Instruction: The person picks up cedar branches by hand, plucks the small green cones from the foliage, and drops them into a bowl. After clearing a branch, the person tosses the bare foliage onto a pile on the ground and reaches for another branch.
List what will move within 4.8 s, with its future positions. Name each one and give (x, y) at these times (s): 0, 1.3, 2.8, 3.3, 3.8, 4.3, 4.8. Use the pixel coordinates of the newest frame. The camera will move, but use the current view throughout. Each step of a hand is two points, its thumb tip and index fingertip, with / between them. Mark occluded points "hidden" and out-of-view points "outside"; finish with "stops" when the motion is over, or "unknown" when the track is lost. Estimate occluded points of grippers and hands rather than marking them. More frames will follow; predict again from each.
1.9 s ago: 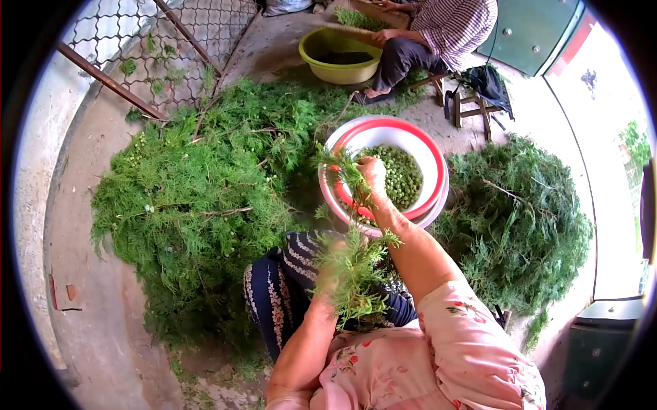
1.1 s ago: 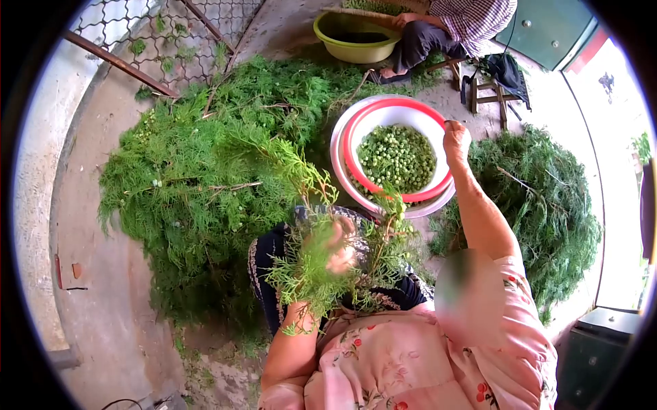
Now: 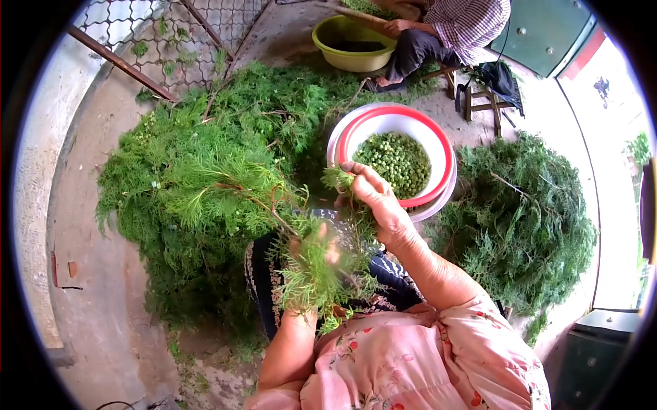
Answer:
small cedar branch: (287, 225) (327, 180) (395, 118) (388, 123) (387, 115) (380, 121) (370, 133)
left hand: (299, 234)/(324, 221) (366, 218)/(373, 219) (407, 154)/(405, 155) (402, 156)/(402, 155) (407, 142)/(397, 147) (393, 152)/(397, 151) (376, 150)/(388, 147)
right hand: (360, 173)/(344, 171) (339, 170)/(345, 165) (409, 126)/(406, 136) (399, 124)/(403, 134) (432, 122)/(430, 131) (428, 118)/(419, 126) (425, 123)/(423, 125)

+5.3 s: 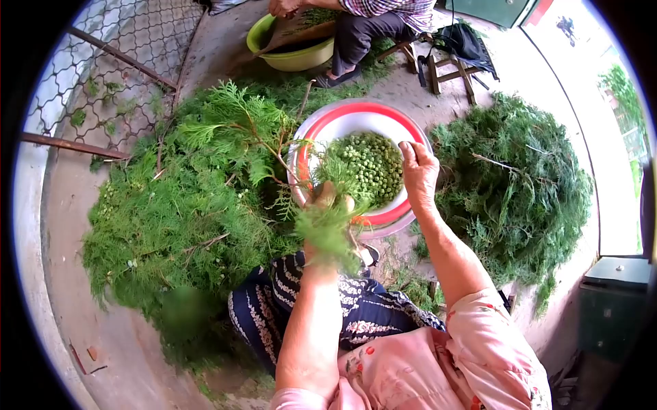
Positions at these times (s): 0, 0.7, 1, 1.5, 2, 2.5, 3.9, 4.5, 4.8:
small cedar branch: (298, 174) (271, 181) (296, 161) (365, 181) (341, 186) (360, 187) hidden hidden hidden
left hand: (325, 197)/(334, 189) (315, 197)/(323, 192) (359, 216)/(346, 199) (335, 209)/(340, 194) (333, 215)/(333, 209) (338, 218)/(341, 204) (158, 313)/(163, 300) (143, 306)/(145, 302) (147, 323)/(148, 318)
right hand: (404, 145)/(402, 144) (345, 242)/(344, 200) (354, 221)/(351, 203) (380, 199)/(371, 194) (353, 241)/(350, 224) (371, 235)/(367, 221) (404, 176)/(399, 172) (222, 230)/(224, 231) (217, 242)/(218, 242)

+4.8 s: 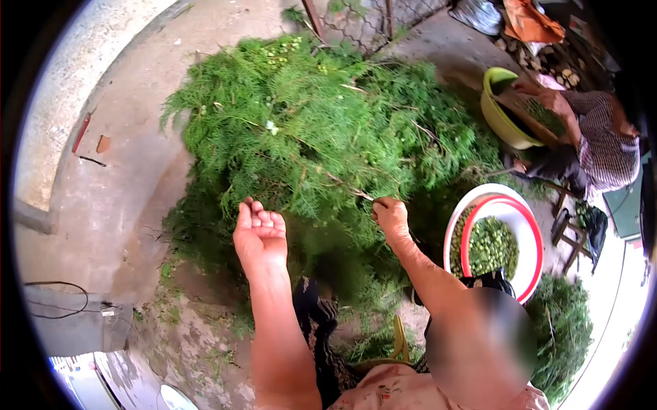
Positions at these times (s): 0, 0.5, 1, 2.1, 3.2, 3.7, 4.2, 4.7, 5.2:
large forked cedar branch: (308, 149) (291, 137) (269, 151) (339, 161) (368, 161) (354, 168) (333, 198) (341, 208) (357, 188)
small cluster of green cones: hidden hidden hidden (394, 157) (424, 161) (456, 160) hidden hidden hidden
left hand: (239, 203)/(248, 200) (231, 202)/(238, 200) (229, 202)/(235, 197) (345, 181)/(350, 178) (409, 178)/(400, 169) (384, 187)/(377, 176) (315, 182)/(307, 180) (301, 169)/(301, 168) (257, 160)/(266, 155)
right hand: (375, 203)/(373, 202) (281, 140)/(290, 123) (261, 139)/(264, 129) (403, 156)/(399, 152) (423, 165)/(421, 151) (452, 160)/(455, 154) (514, 194)/(512, 193) (412, 248)/(402, 203) (423, 214)/(417, 212)

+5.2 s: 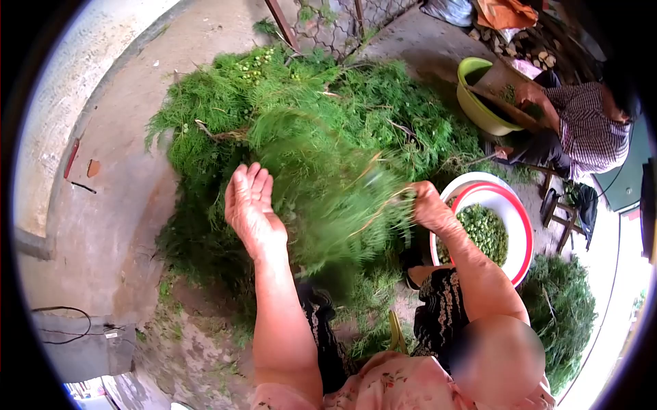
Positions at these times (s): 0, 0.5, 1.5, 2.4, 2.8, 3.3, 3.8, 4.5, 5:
large forked cedar branch: (334, 190) (344, 140) (312, 163) (316, 180) (317, 183) (313, 185) (318, 173) (345, 156) (369, 160)
handful of green cones: hidden hidden hidden hidden hidden (396, 188) (423, 169) (392, 175) (393, 179)
left hand: (235, 172)/(244, 166) (254, 191)/(251, 188) (239, 182)/(241, 170) (239, 178)/(240, 166) (221, 182)/(233, 173) (229, 178)/(242, 166) (243, 174)/(261, 167) (336, 187)/(340, 184) (365, 185)/(365, 181)
right hand: (400, 208)/(394, 206) (434, 171)/(433, 181) (364, 199)/(368, 204) (366, 229)/(377, 196) (383, 211)/(386, 210) (394, 185)/(396, 177) (419, 156)/(418, 152) (396, 155)/(385, 152) (401, 146)/(387, 163)

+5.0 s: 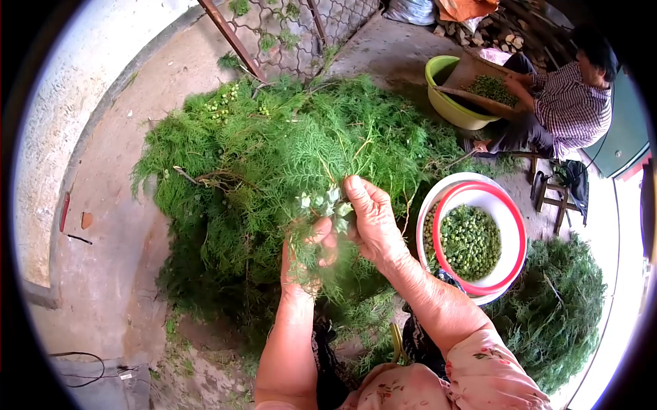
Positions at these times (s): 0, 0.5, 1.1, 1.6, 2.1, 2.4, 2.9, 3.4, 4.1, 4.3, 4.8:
large forked cedar branch: (323, 195) (322, 195) (330, 190) (339, 203) (341, 202) (354, 203) (345, 204) (338, 202) (342, 197) stops
handful of green cones: (349, 210) (345, 200) (369, 185) hidden hidden hidden hidden hidden hidden hidden hidden
handful of green cones: hidden hidden hidden hidden hidden hidden (347, 198) (366, 190) (352, 202) (366, 204) (370, 205)
left hand: (325, 220)/(326, 214) (319, 214)/(320, 211) (321, 210)/(329, 206) (321, 209)/(320, 196) (335, 219)/(339, 213) (349, 224)/(350, 214) (334, 217)/(336, 212) (330, 215)/(331, 209) (337, 222)/(343, 227) (336, 220)/(342, 214) (332, 225)/(342, 229)
right hand: (350, 177)/(342, 195) (343, 190)/(340, 184) (377, 160)/(371, 172) (498, 180)/(485, 193) (491, 175)/(485, 177) (379, 195)/(387, 167) (346, 203)/(353, 190) (375, 191)/(371, 178) (339, 205)/(341, 192) (364, 178)/(358, 191) (334, 220)/(336, 189)

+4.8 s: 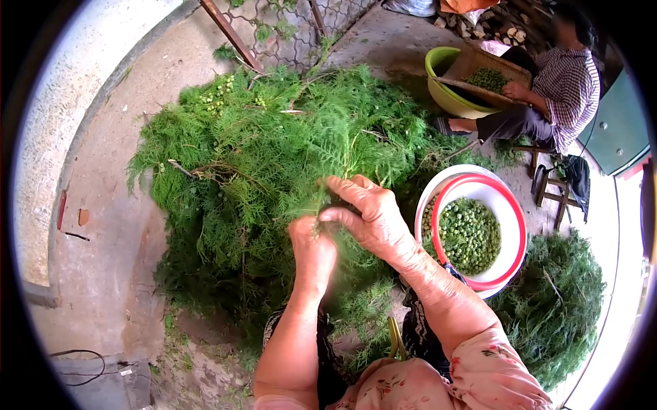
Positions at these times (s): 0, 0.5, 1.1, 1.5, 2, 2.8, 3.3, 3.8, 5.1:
large forked cedar branch: (337, 190) (334, 189) (329, 191) (328, 194) (316, 190) (297, 193) (304, 199) (303, 198) (295, 193)
handful of green cones: (364, 198) (368, 199) (352, 186) (342, 200) hidden hidden (324, 202) (358, 215) hidden
left hand: (326, 218)/(336, 222) (320, 209)/(328, 204) (319, 208)/(326, 201) (318, 212)/(326, 204) (295, 200)/(298, 191) (270, 195)/(308, 185) (297, 195)/(324, 193) (299, 200)/(308, 197) (287, 198)/(291, 191)
right hand: (326, 213)/(328, 181) (372, 166)/(353, 178) (342, 202)/(338, 178) (336, 213)/(334, 183) (335, 210)/(338, 227) (324, 221)/(313, 207) (320, 212)/(320, 193) (337, 191)/(338, 197) (315, 244)/(314, 250)

